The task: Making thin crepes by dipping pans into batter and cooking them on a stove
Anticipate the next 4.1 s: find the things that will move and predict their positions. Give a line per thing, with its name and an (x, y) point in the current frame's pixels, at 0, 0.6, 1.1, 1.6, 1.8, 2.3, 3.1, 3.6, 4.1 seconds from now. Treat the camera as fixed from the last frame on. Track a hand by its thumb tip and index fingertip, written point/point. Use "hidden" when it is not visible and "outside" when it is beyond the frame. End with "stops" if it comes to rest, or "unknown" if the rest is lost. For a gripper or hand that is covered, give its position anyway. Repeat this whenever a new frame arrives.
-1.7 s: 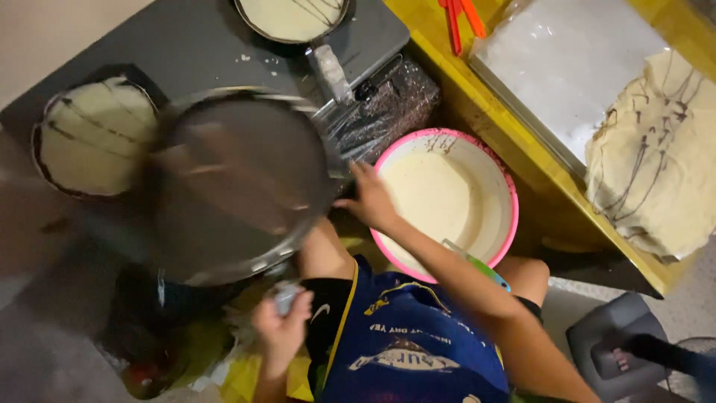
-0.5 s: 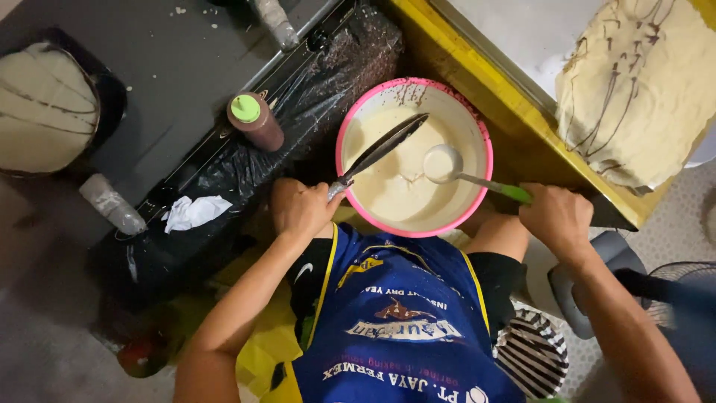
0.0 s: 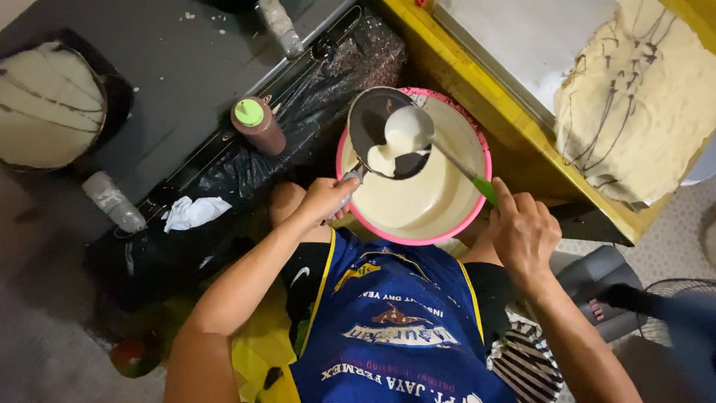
small black frying pan with wrapped handle: (389, 132) (382, 127) (424, 160) (444, 166) (430, 162) (425, 169) (369, 126) outside outside
small black frying pan with wrapped handle: outside outside outside outside outside outside outside outside (538, 60)
ladle with green handle: (445, 153) (441, 151) (463, 158) (476, 169) (505, 162) (440, 231) (454, 231) stops
thin crepe with chocolate lines: outside outside outside outside outside outside outside outside (539, 53)
thin crepe with chocolate lines: hidden hidden (422, 161) (441, 169) (430, 161) (425, 167) (368, 126) outside outside
left hand: (356, 182)/(348, 201) (373, 214)/(374, 224) (389, 196)/(377, 214) (389, 230)/(380, 239) (379, 221)/(366, 228) (351, 211)/(341, 202) (348, 197)/(336, 206) (291, 53)/(301, 76) (251, 31)/(266, 47)
right hand: (501, 211)/(498, 179) (509, 210)/(501, 180) (503, 216)/(508, 188) (520, 228)/(525, 202) (530, 225)/(541, 204) (463, 255)/(461, 245) (343, 43)/(344, 47) outside (559, 167)/(534, 152)

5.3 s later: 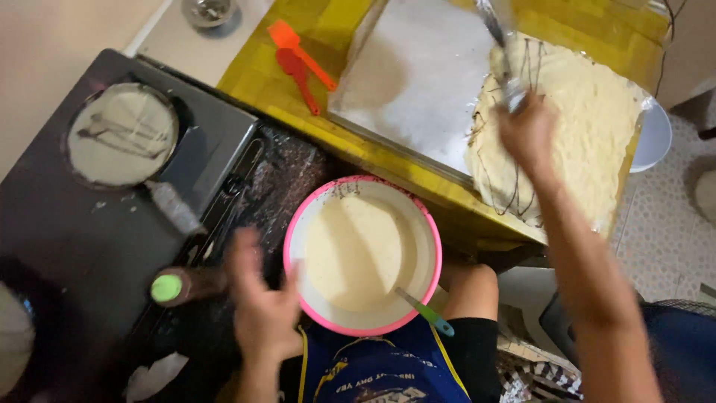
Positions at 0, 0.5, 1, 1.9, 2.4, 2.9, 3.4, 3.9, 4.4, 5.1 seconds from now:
small black frying pan with wrapped handle: (492, 20) (111, 309) (168, 312) (360, 251) (85, 323) (236, 239) (339, 229) (329, 236) (309, 224) (333, 198)
ladle with green handle: (421, 308) (421, 308) (421, 308) (421, 308) (432, 289) (440, 275) (433, 252) (420, 257) (382, 227) (381, 245)
chocolate sauce squeeze bottle with green cap: (186, 285) (186, 285) (265, 260) (439, 291) (236, 257) (196, 258) stops
thin crepe with chocolate lines: (517, 69) (467, 118) stops
left hand: (293, 264)/(248, 237) (239, 378)/(231, 370) outside (356, 330)/(345, 341) (224, 373)/(206, 388) (263, 344)/(239, 353) (306, 324)/(279, 327) (313, 299)/(310, 313) (302, 278)/(302, 300) (340, 278)/(344, 292)
right hand: (509, 114)/(514, 113) (261, 286)/(266, 287) (266, 262)/(272, 224) (426, 292)/(442, 255) (238, 278)/(240, 231) (398, 282)/(405, 270) (463, 268)/(465, 268) (479, 292)/(469, 264) (438, 265)/(421, 242) (446, 290)/(425, 269)

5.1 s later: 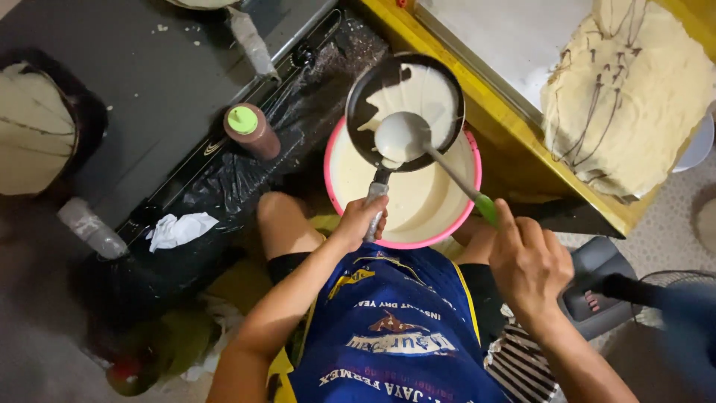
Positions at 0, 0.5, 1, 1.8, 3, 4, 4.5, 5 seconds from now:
small black frying pan with wrapped handle: (405, 112) (424, 170) (437, 170) (415, 156) (392, 168) (13, 139) hidden hidden
small black frying pan with wrapped handle: (29, 131) (29, 131) (29, 131) (29, 131) (29, 131) (355, 74) (715, 40) (679, 16)
ladle with green handle: (447, 169) (454, 172) (489, 155) (495, 161) hidden (455, 254) stops
thin crepe with chocolate lines: (29, 131) (29, 131) (29, 131) (29, 131) (29, 131) (342, 76) outside (626, 34)
left hand: (384, 197)/(382, 213) (389, 207)/(372, 219) (394, 238)/(385, 251) (366, 225)/(357, 231) (327, 223)/(337, 210) (86, 212)/(105, 208) unknown
right hand: (511, 223)/(499, 197) (490, 218)/(494, 194) (526, 221)/(527, 193) (529, 224)/(535, 199) (219, 222)/(237, 219) (424, 190)/(392, 168) (647, 153)/(662, 136) (681, 114)/(715, 79)

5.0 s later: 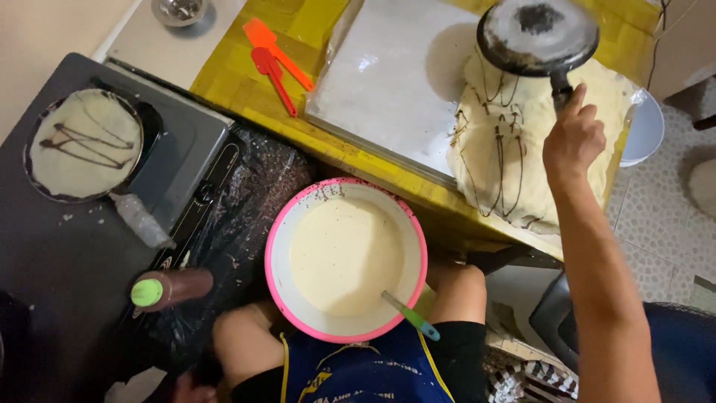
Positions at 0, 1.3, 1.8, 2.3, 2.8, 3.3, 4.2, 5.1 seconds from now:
small black frying pan with wrapped handle: (537, 35) (202, 292) (358, 257) (322, 249) (56, 356) (314, 239) (335, 222) (337, 195)
ladle with green handle: (407, 313) (407, 313) (407, 313) (407, 313) (407, 313) (412, 274) (354, 271) (339, 281)
chocolate sauce squeeze bottle with green cap: (170, 288) (265, 281) (412, 304) (374, 232) (186, 258) (181, 262) stops
left hand: (203, 360)/(230, 384) (243, 394)/outside (349, 350)/(342, 352) (307, 352)/(305, 362) outside (303, 332)/(286, 344) (308, 286)/(305, 302) (342, 295)/(342, 305)
right hand: (572, 117)/(583, 84) (267, 288)/(279, 232) (403, 309)/(398, 263) (370, 247)/(392, 196) (205, 281)/(198, 228) (438, 270)/(440, 268) (436, 278)/(417, 255) (439, 298)/(415, 276)

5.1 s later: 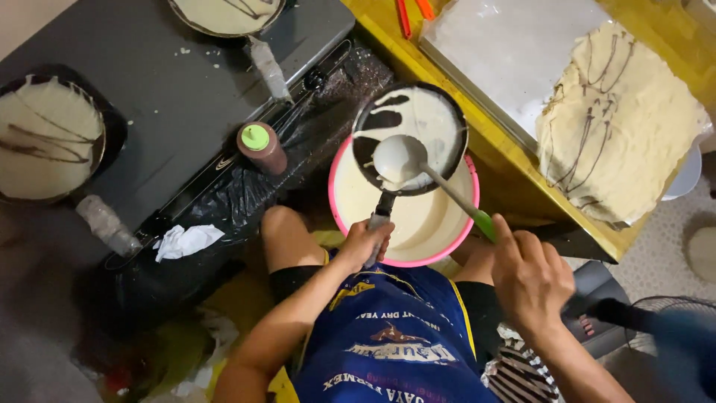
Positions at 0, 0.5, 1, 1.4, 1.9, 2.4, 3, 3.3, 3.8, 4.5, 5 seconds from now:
small black frying pan with wrapped handle: (226, 8) (226, 8) (226, 8) (226, 8) (226, 8) (226, 8) outside outside (497, 98) (635, 64) (615, 12)
small black frying pan with wrapped handle: (409, 138) (416, 183) (452, 183) (463, 184) (397, 173) (396, 181) (372, 148) (274, 8) outside (222, 0) (222, 0)
ladle with green handle: (445, 187) (449, 187) (499, 176) (480, 176) (478, 212) (434, 246) (440, 248) stops
thin crepe with chocolate lines: (226, 8) (226, 8) (226, 8) (226, 8) (226, 8) (226, 8) outside outside (491, 108) (555, 89) (596, 77)
left hand: (390, 226)/(386, 237) (386, 223)/(369, 232) (408, 259)/(397, 265) (416, 270)/(402, 274) (353, 234)/(336, 233) (341, 230)/(329, 233) (350, 220)/(347, 238) (296, 96)/(307, 115) (254, 46)/(267, 52) (355, 224)/(373, 249) (403, 279)/(379, 274)
right hand: (510, 240)/(498, 213) (484, 231)/(489, 210) (544, 233)/(536, 208) (542, 236)/(530, 212) (504, 248)/(513, 242) (451, 264)/(444, 249) (259, 47)/(248, 61) outside/(334, 12) (528, 201)/(503, 187) (619, 153)/(646, 127) (669, 53)/(676, 20)

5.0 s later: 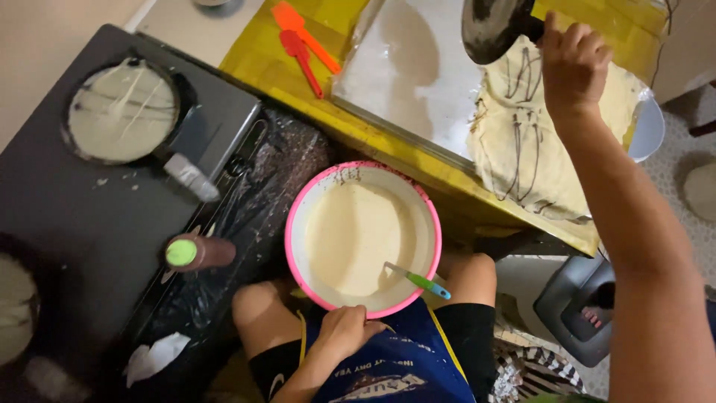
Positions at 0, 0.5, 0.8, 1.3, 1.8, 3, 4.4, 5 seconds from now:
small black frying pan with wrapped handle: (496, 22) (238, 188) (95, 313) (225, 301) (352, 266) (270, 256) (331, 225) (325, 214)
ladle with green handle: (415, 279) (415, 279) (415, 279) (415, 279) hidden (426, 261) (394, 230) (385, 213)
chocolate sauce squeeze bottle with green cap: (199, 252) (199, 252) (199, 252) (324, 285) (421, 288) (191, 255) stops
left hand: (382, 329)/(358, 330) (337, 292)/(320, 273) (215, 376)/(215, 381) (264, 378)/(262, 398) (351, 328)/(346, 345) (285, 355)/(280, 361) (310, 273)/(309, 289) (323, 286)/(335, 300)
right hand: (567, 41)/(558, 12) (341, 250)/(322, 276) (228, 283)/(243, 233) (308, 307)/(309, 254) (399, 297)/(409, 261) (402, 268)/(408, 260) (449, 273)/(435, 246) (439, 260)/(424, 235)

